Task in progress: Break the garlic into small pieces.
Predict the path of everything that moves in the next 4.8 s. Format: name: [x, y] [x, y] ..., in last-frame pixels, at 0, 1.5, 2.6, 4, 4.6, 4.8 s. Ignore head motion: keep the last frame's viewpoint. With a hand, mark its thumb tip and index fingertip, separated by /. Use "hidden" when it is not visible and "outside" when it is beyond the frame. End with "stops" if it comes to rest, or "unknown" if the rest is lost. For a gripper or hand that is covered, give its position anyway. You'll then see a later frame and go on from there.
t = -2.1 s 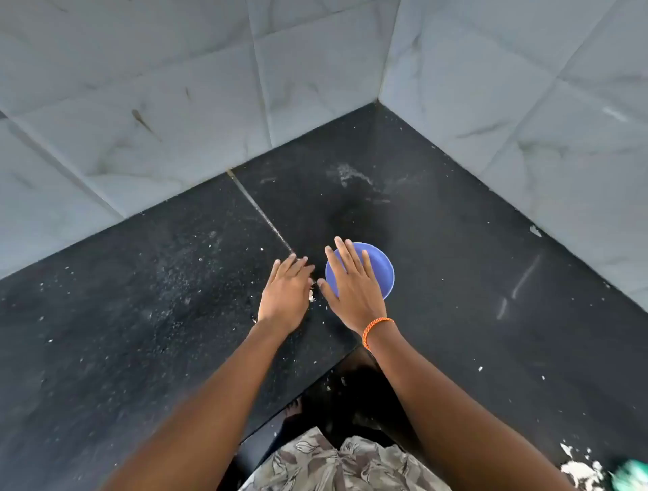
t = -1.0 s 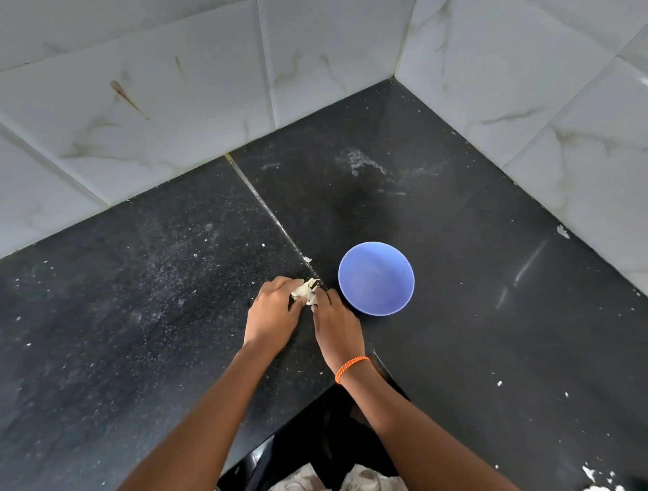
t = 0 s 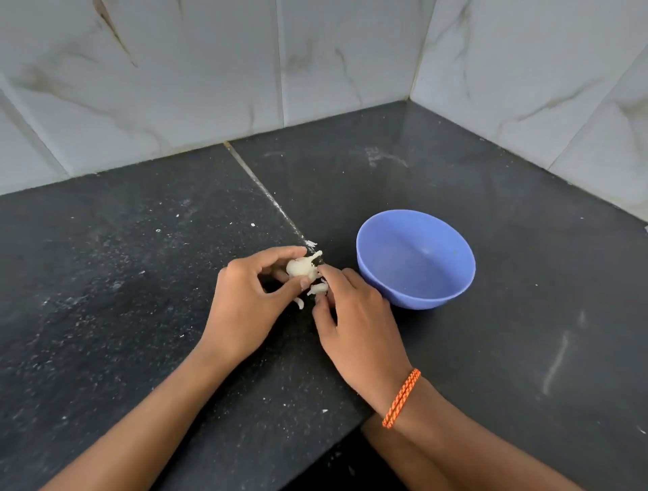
white garlic bulb: [302, 268] [291, 271] [299, 275] [312, 261] [314, 267] [315, 269]
left hand: [307, 279]/[306, 253] [304, 278]/[294, 256] [299, 280]/[301, 251] [301, 274]/[310, 245] [291, 267]/[301, 248] [306, 276]/[307, 243]
right hand: [322, 293]/[315, 270] [313, 278]/[310, 280] [315, 270]/[305, 248] [319, 260]/[309, 243] [321, 266]/[316, 239] [318, 267]/[316, 237]

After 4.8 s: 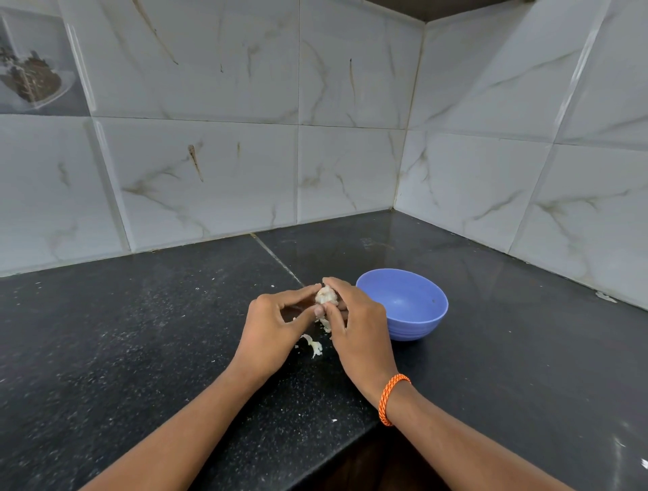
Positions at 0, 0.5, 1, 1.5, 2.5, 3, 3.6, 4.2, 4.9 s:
white garlic bulb: [326, 297] [315, 294] [312, 294] [306, 292] [313, 299] [317, 296] stops
left hand: [319, 306]/[319, 282] [319, 304]/[317, 287] [314, 299]/[319, 291] [308, 293]/[314, 285] [308, 301]/[311, 297] [311, 301]/[312, 289] [305, 299]/[304, 298] [315, 301]/[317, 290] [321, 303]/[319, 288]

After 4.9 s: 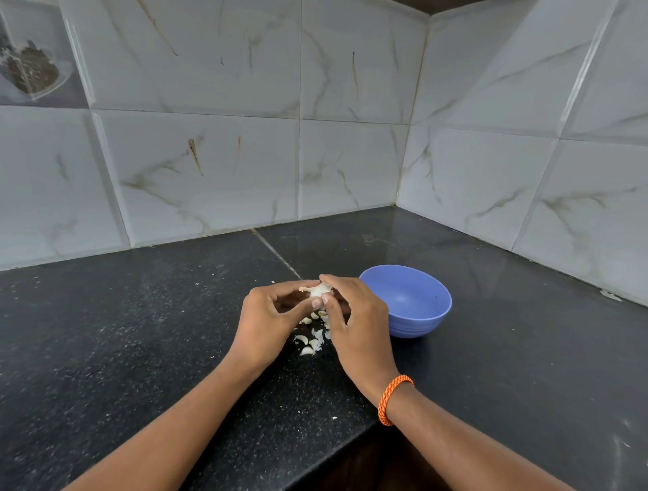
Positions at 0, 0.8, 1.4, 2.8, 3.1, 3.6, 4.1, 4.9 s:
white garlic bulb: [320, 291] [315, 294] [314, 294] [302, 293] stops
left hand: [321, 299]/[320, 284] [315, 290]/[321, 299] [314, 291]/[325, 290] [295, 284]/[303, 295] [297, 283]/[304, 290] [297, 283]/[304, 290] [297, 283]/[304, 290] [297, 284]/[303, 281]
right hand: [330, 294]/[324, 274] [331, 296]/[320, 280] [329, 293]/[318, 280] [319, 301]/[315, 300] [333, 302]/[325, 314] [319, 306]/[325, 306] [324, 296]/[314, 300] [323, 300]/[318, 285]

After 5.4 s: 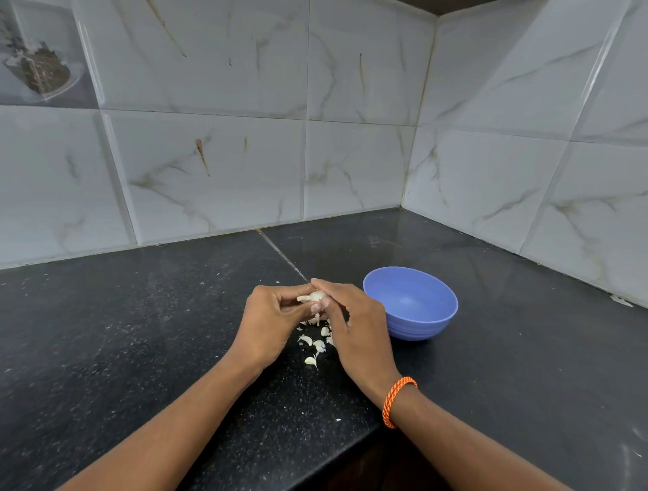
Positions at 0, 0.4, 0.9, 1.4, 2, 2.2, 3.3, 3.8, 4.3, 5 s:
left hand: [320, 304]/[322, 287] [319, 299]/[327, 292] [318, 298]/[327, 297] [316, 298]/[325, 289] [305, 289]/[313, 282] [308, 295]/[316, 282] [313, 298]/[315, 293] [303, 291]/[309, 291] [316, 301]/[315, 291] [320, 302]/[322, 289]
right hand: [330, 296]/[316, 279] [334, 292]/[324, 283] [333, 294]/[322, 286] [330, 294]/[320, 286] [326, 301]/[320, 292] [327, 293]/[321, 283] [340, 292]/[326, 290] [348, 293]/[337, 300] [320, 298]/[319, 283] [338, 297]/[331, 292]

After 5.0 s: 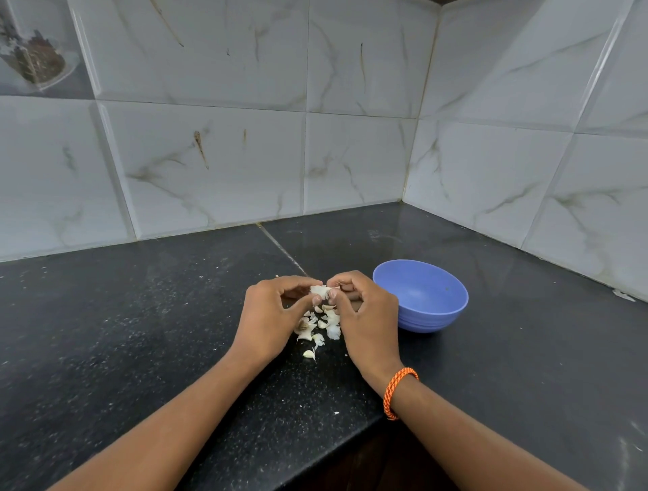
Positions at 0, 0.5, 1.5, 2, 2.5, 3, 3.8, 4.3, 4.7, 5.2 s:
white garlic bulb: [321, 292] [314, 287] [314, 287] [320, 287] [315, 283] [318, 289] [319, 287] [316, 286] [307, 284] [301, 281]
left hand: [319, 295]/[321, 282] [314, 290]/[322, 288] [320, 294]/[316, 283] [319, 291]/[317, 277] [317, 287]/[315, 279] [320, 294]/[321, 286] [315, 286]/[319, 273] [310, 283]/[319, 274] [300, 276]/[304, 267] [294, 275]/[297, 264]
right hand: [337, 291]/[330, 285] [326, 291]/[323, 292] [324, 285]/[320, 283] [327, 291]/[326, 284] [324, 287]/[318, 278] [329, 288]/[322, 285] [326, 290]/[324, 283] [329, 289]/[324, 282] [329, 289]/[322, 284] [329, 295]/[325, 292]

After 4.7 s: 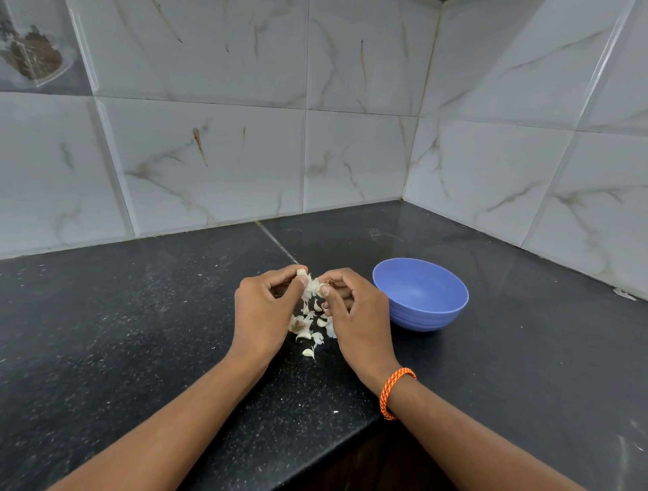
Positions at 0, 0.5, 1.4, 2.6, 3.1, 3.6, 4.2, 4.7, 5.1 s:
white garlic bulb: [307, 282] [300, 280] [318, 285] [327, 297] [320, 287] stops
left hand: [300, 274]/[303, 265] [294, 273]/[296, 262] [315, 284]/[320, 275] [329, 288]/[330, 289] [320, 289]/[321, 280] [318, 289]/[299, 272] [310, 286]/[305, 277] [310, 285]/[302, 278] [300, 277]/[303, 269]

